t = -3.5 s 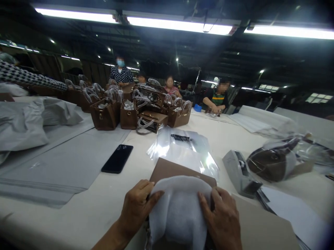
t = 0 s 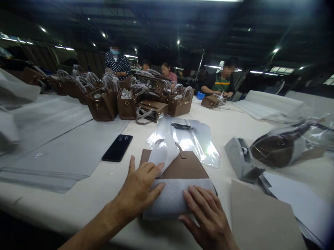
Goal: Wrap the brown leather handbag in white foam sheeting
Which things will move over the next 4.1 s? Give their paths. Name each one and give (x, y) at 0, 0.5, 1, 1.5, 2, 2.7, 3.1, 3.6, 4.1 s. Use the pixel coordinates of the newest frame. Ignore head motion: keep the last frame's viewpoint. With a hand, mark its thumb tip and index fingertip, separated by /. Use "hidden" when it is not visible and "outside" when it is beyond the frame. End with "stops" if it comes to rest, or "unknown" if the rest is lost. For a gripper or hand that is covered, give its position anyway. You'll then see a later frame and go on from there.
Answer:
white foam sheet: (177, 197) (179, 192) (184, 190) (187, 175) (181, 172) (185, 176) (184, 171) (183, 167) (180, 170)
left hand: (163, 180)/(165, 162) (176, 128)/(178, 129) (183, 135)/(177, 132) (195, 165)/(200, 163) (199, 182)/(199, 170) (198, 174)/(199, 171) (198, 166)/(199, 166) (198, 180)/(197, 182) (198, 185)/(196, 184)
right hand: (184, 215)/(185, 195) (181, 214)/(184, 189) (180, 214)/(183, 183) (175, 211)/(181, 186) (196, 206)/(199, 190) (208, 183)/(209, 175) (209, 174)/(207, 174) (203, 171)/(204, 174) (211, 199)/(210, 188)

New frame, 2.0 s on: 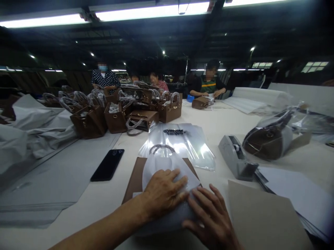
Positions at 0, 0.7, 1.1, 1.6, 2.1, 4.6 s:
white foam sheet: (164, 186) (169, 190) (165, 187) (167, 181) (164, 183) (154, 141)
left hand: (188, 194)/(188, 179) (187, 183)/(189, 180) (185, 175)/(186, 174) (187, 190)/(187, 192) (188, 196)/(186, 196) (170, 168)/(163, 166)
right hand: (186, 222)/(187, 202) (198, 192)/(199, 182) (196, 182)/(195, 183) (193, 179)/(194, 182) (202, 211)/(199, 199) (156, 130)/(164, 132)

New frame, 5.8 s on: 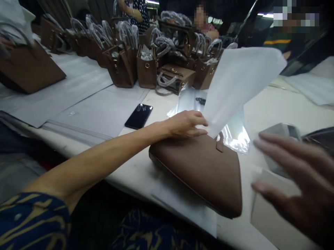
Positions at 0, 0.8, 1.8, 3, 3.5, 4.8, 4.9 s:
brown leather handbag: (198, 170) (196, 163) (201, 167) (200, 154) (200, 154) (194, 150) (196, 152)
white foam sheet: (240, 83) (240, 83) (240, 83) (240, 83) (240, 83) (220, 91) (237, 84)
left hand: (204, 135)/(206, 129) (152, 172)/(159, 173) (154, 182)/(157, 173) (174, 192)/(174, 195) (178, 179)/(178, 181) (195, 170)/(202, 168) (195, 173)/(201, 169)
right hand: (255, 209)/(265, 168) (237, 212)/(252, 195) unknown

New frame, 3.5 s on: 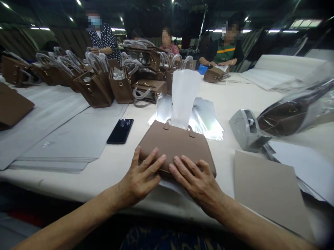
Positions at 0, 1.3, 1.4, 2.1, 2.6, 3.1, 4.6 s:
brown leather handbag: (176, 151) (172, 150) (173, 151) (166, 151) (170, 151) stops
white foam sheet: (184, 96) (181, 96) (188, 89) (185, 158) (192, 161) (173, 158) (190, 151)
left hand: (157, 178)/(158, 180) (173, 166)/(178, 162) (172, 168)/(177, 163) (172, 178)/(178, 168) (200, 129)/(191, 135) (160, 169)/(151, 162) (185, 194)/(196, 181)
right hand: (184, 177)/(172, 166) (194, 85)/(187, 92) (197, 89)/(192, 91) (186, 190)/(179, 184) (188, 186)/(179, 181) (189, 179)/(176, 168) (203, 168)/(200, 156)

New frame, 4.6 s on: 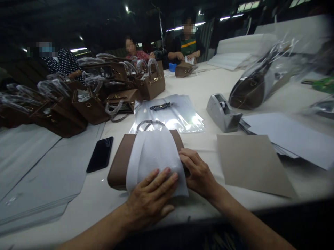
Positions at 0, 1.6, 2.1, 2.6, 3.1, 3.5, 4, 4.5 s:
white foam sheet: (156, 160) (150, 155) (152, 156) (152, 159) (151, 160) (150, 157) (147, 158) (150, 156)
piece of clear tape: hidden (237, 118) (193, 187) (182, 182) (184, 180) (171, 182) hidden hidden
left hand: (172, 202)/(178, 185) (166, 185)/(176, 180) (167, 186)/(170, 186) (169, 190)/(176, 185) (168, 190)/(177, 185) (167, 188)/(169, 188) (163, 189)/(166, 188) (165, 182)/(167, 183)
right hand: (184, 168)/(176, 158) (237, 118)/(240, 119) (199, 181)/(200, 183) (179, 182)/(180, 188) (181, 180)/(189, 183) (179, 190)/(176, 188) (192, 174)/(182, 159) (183, 180)/(177, 177)

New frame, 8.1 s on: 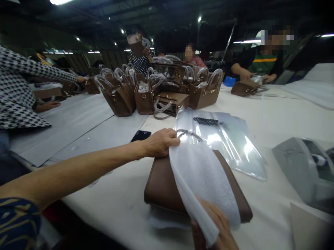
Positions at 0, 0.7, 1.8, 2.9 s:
white foam sheet: (204, 182) (189, 197) (185, 189) hidden
left hand: (175, 151)/(178, 149) (152, 236)/(150, 227) (146, 207)/(157, 209) unknown
right hand: (197, 224)/(196, 201) (189, 245)/(167, 223) (166, 236)/(155, 227) outside

